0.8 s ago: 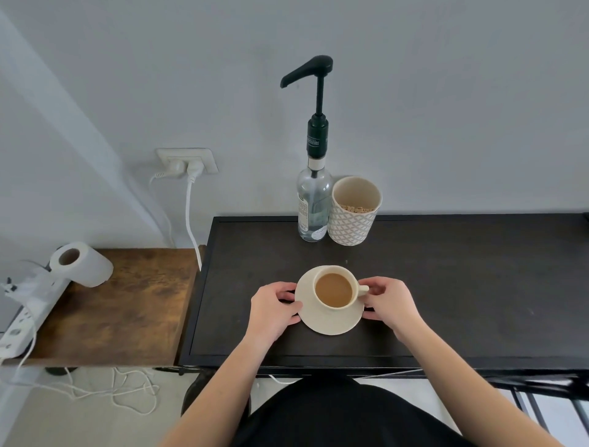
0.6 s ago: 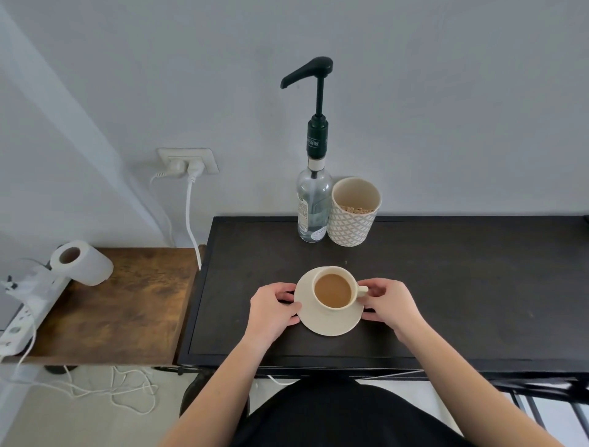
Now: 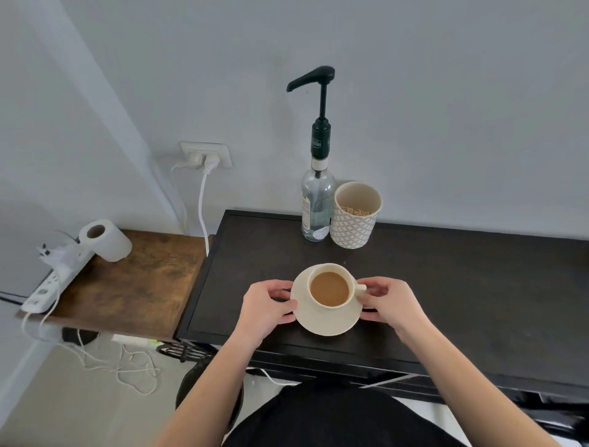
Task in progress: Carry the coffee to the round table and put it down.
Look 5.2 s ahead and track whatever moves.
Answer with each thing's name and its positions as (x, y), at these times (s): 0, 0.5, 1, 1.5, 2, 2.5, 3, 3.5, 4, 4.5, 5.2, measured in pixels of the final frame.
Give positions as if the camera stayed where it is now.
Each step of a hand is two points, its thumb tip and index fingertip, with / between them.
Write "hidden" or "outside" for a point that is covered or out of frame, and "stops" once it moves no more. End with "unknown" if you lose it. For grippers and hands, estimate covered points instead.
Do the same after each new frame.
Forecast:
cream coffee cup with saucer: (328, 296) (315, 308) (248, 356) (117, 446) outside outside outside hidden hidden hidden hidden
left hand: (295, 304)/(296, 287) (283, 328)/(279, 308) (214, 392)/(208, 369) outside outside outside outside unknown
right hand: (358, 298)/(355, 286) (347, 303)/(341, 290) (286, 338)/(275, 324) (164, 412)/(153, 398) outside outside outside unknown

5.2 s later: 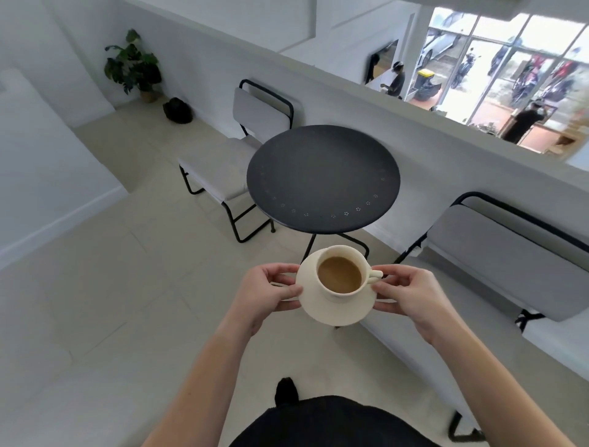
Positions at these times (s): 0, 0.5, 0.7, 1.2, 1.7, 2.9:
cream coffee cup with saucer: (338, 283) (308, 221) (312, 202) (324, 164) (321, 152) (325, 159)
left hand: (300, 291)/(301, 273) (278, 226)/(280, 212) (284, 205)/(287, 194) (302, 165)/(303, 158) (301, 152)/(303, 145) (308, 160)/(311, 156)
right hand: (374, 285)/(369, 273) (337, 225)/(334, 215) (338, 205)/(335, 195) (346, 164)/(343, 159) (339, 156)/(337, 150) (337, 160)/(338, 157)

